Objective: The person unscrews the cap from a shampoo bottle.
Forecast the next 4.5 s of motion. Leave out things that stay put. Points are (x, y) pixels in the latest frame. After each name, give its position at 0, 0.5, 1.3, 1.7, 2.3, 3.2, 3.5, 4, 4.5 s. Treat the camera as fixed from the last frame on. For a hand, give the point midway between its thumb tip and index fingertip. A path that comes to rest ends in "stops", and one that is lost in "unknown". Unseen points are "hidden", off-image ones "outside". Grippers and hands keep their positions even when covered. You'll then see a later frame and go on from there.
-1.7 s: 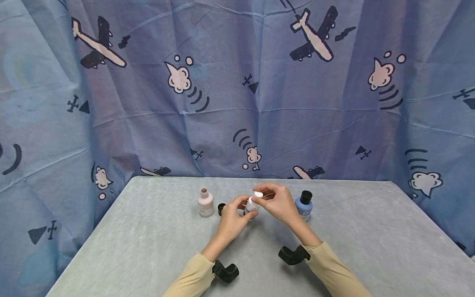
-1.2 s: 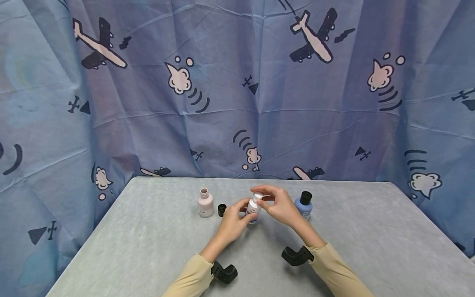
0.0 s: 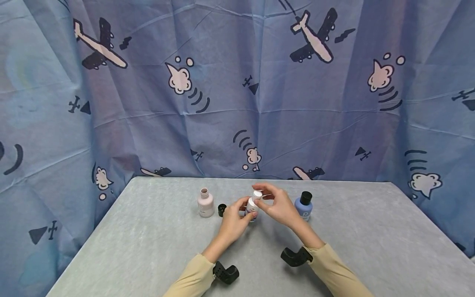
right hand: (261, 193) (261, 196) (260, 195) (262, 195) (262, 195) (264, 195) (266, 195) (268, 197) (270, 200)

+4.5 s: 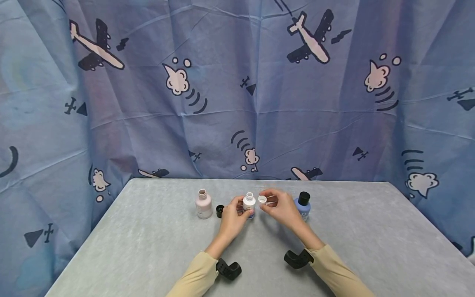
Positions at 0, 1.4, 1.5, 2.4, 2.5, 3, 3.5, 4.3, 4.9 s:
white bottle cap: (262, 200) (262, 212) stops
left hand: (258, 203) (252, 208) (252, 208) (262, 216) (264, 217) (275, 220) (288, 218) (301, 207) (308, 205)
right hand: (268, 200) (268, 212) (268, 212) (271, 211) (274, 211) (295, 219) (318, 211) (318, 198) (312, 196)

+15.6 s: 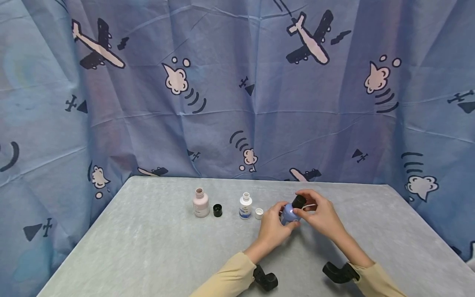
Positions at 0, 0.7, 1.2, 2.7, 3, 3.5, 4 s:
black cap of the blue bottle: (299, 201) (298, 202) (298, 202) (305, 203) (304, 205) (304, 209) (302, 214)
left hand: (302, 212) (301, 212) (299, 212) (296, 207) (294, 207) (289, 208) (285, 210)
right hand: (302, 201) (298, 199) (300, 201) (308, 201) (308, 203) (309, 207) (308, 212)

